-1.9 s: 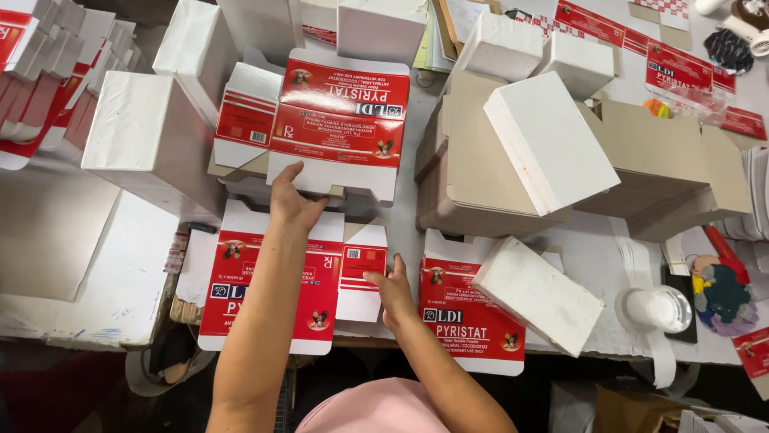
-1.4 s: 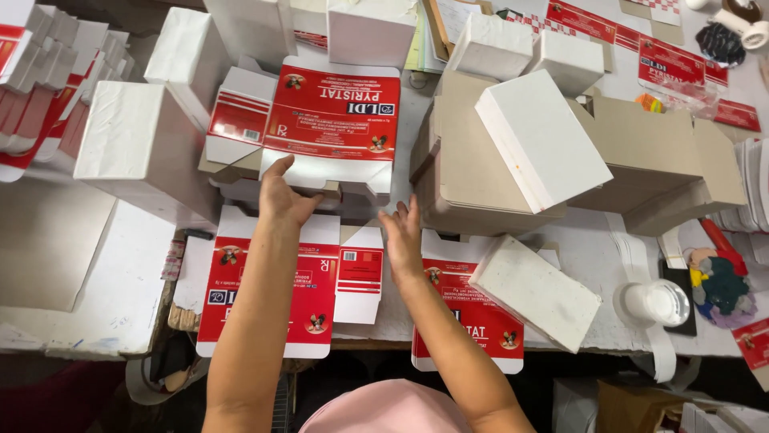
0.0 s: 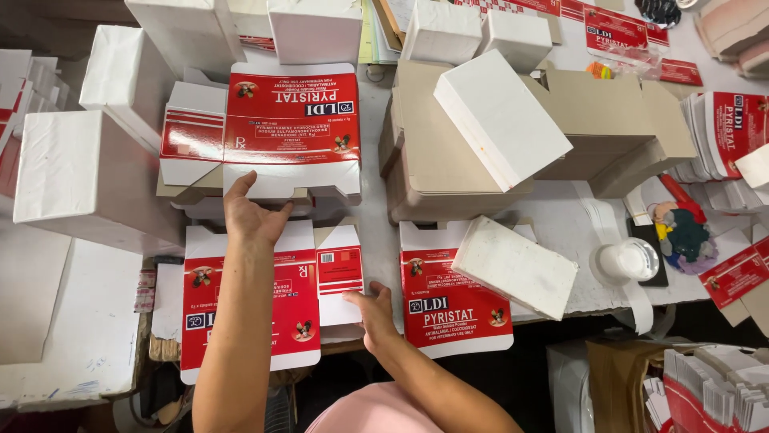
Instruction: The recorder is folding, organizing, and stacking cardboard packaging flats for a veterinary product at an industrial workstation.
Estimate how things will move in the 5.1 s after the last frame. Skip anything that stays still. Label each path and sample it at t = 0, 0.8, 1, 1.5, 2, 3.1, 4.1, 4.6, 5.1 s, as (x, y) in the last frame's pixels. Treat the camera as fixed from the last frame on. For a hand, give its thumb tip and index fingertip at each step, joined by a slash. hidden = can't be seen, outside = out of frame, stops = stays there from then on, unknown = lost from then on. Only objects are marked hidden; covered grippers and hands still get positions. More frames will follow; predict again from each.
stack of red and white carton flats: (274, 295) (273, 294) (307, 297) (379, 326) (259, 137) (253, 130) (254, 130) (262, 129) (267, 123)
left hand: (252, 174)/(257, 178) (246, 173)/(259, 175) (249, 167)/(268, 169) (230, 162)/(254, 158) (202, 173)/(231, 147) (210, 186)/(237, 159) (166, 185)/(209, 141) (253, 176)/(260, 166) (257, 170)/(277, 161)
right hand: (347, 294)/(371, 283) (334, 269)/(368, 247) (368, 282)/(403, 244) (486, 329)/(501, 206) (216, 69)/(194, 98) (335, 227)/(374, 138) (334, 205)/(375, 147) (325, 227)/(345, 147) (331, 145)/(342, 132)

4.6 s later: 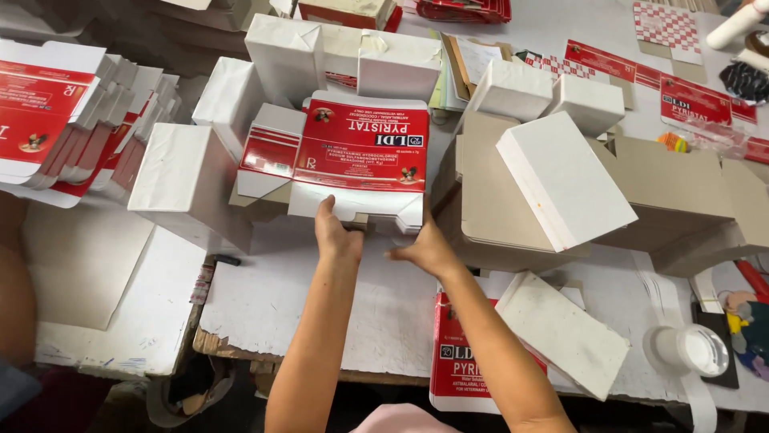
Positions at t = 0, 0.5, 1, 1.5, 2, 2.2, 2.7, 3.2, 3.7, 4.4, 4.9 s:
stack of red and white carton flats: (346, 159) (352, 153) (347, 157) (339, 153) (324, 179) (342, 183) stops
large white wrapped block: (566, 180) (566, 180) (561, 177) (463, 139) (328, 134) (338, 131) (342, 131) (348, 137) stops
smudged off-white wrapped block: (562, 334) (562, 334) (562, 334) (562, 334) (562, 334) (562, 334) (562, 334) (549, 319) (533, 317) (337, 265) (336, 261)
left hand: (328, 197)/(334, 189) (335, 193)/(351, 187) (325, 193)/(340, 189) (311, 188)/(332, 184) (290, 193)/(323, 184) (301, 208)/(326, 207) (299, 208)/(335, 189) (298, 207)/(337, 193) (286, 193)/(318, 208) (286, 207)/(330, 227) (312, 217)/(343, 226)
right hand: (383, 253)/(415, 184) (401, 180)/(411, 169) (525, 194)/(586, 129) (455, 188)/(487, 79) (338, 178)/(324, 86) (337, 181)/(330, 86) (338, 187)/(331, 95) (530, 330)/(550, 270) (528, 362)/(563, 270) (335, 314)/(376, 232) (323, 302)/(359, 242)

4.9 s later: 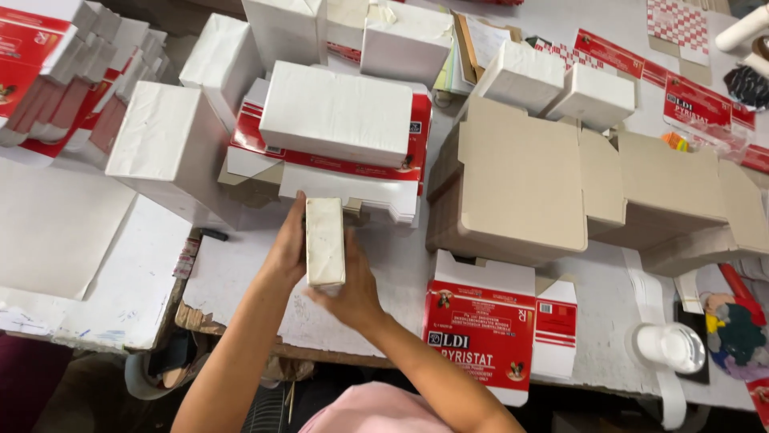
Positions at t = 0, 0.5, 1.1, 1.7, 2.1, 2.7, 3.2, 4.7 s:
stack of red and white carton flats: (334, 166) (334, 166) (334, 166) (342, 171) (343, 153) (346, 137) (338, 129) (338, 129)
stack of red and white carton flats: (493, 327) (493, 327) (493, 327) (493, 327) (493, 327) (493, 327) (493, 327) (531, 341)
smudged off-white wrapped block: (324, 243) (328, 261) (328, 214) (324, 220) (317, 223) (319, 216) stops
left hand: (300, 193)/(333, 205) (261, 177)/(276, 181) (342, 246)/(271, 198) (364, 248)/(275, 220) (356, 246)/(279, 223) (362, 245)/(268, 217) (354, 251)/(265, 224) (480, 310)/(449, 303)
right hand: (308, 286)/(350, 225) (356, 282)/(350, 233) (346, 245)/(370, 223) (411, 185)/(433, 179) (423, 155)/(418, 162) (445, 175)/(417, 173) (445, 207)/(450, 195) (569, 317)/(560, 310)

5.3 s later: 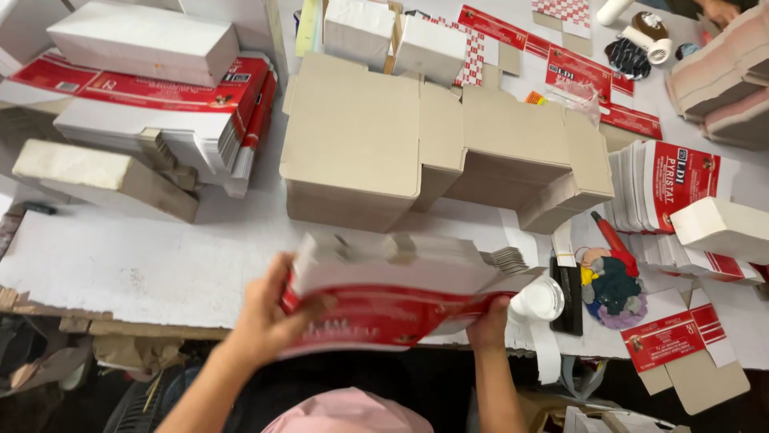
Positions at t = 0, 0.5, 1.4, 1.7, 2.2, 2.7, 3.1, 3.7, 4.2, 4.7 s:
stack of red and white carton flats: (390, 295) (376, 257) (210, 321) (194, 311) (134, 301) (122, 299) (108, 287) (104, 275) (104, 276) (93, 279)
smudged off-white wrapped block: (102, 179) (102, 179) (102, 179) (87, 190) (58, 183) outside outside (86, 232) (114, 291) (116, 283)
left hand: (330, 306)/(318, 266) (313, 281)/(278, 227) (178, 284)/(95, 255) (176, 214)/(16, 197) (147, 199)/outside (113, 178)/outside (121, 189)/outside (102, 270)/(62, 165) (115, 268)/(143, 218) (132, 221)/(134, 213)
right hand: (517, 301)/(486, 266) (449, 290)/(457, 256) (309, 291)/(345, 263) (282, 285)/(324, 259) (229, 276)/(281, 251) (220, 268)/(269, 241) (197, 250)/(250, 227) (201, 243)/(251, 218) (195, 246)/(249, 224) (196, 252)/(253, 235)

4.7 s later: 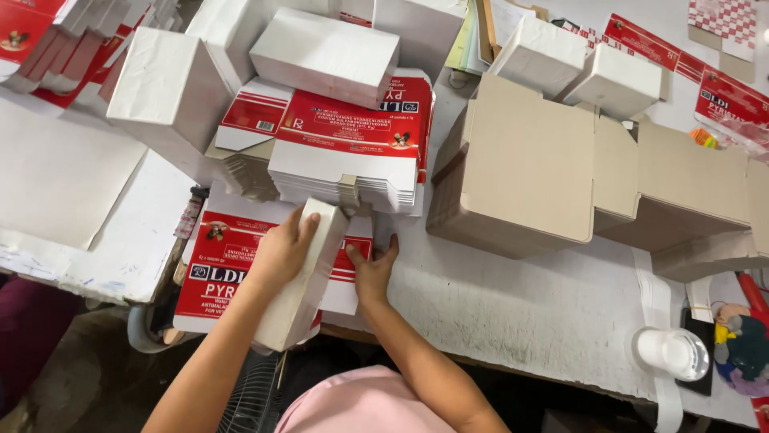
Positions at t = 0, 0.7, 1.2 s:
stack of red and white carton flats: (264, 262) (248, 261) (248, 261)
left hand: (315, 215)/(306, 204) (335, 238)/(290, 188) (304, 236)/(301, 219)
right hand: (350, 247)/(394, 235) (347, 200)/(358, 138) (339, 203)/(353, 139)

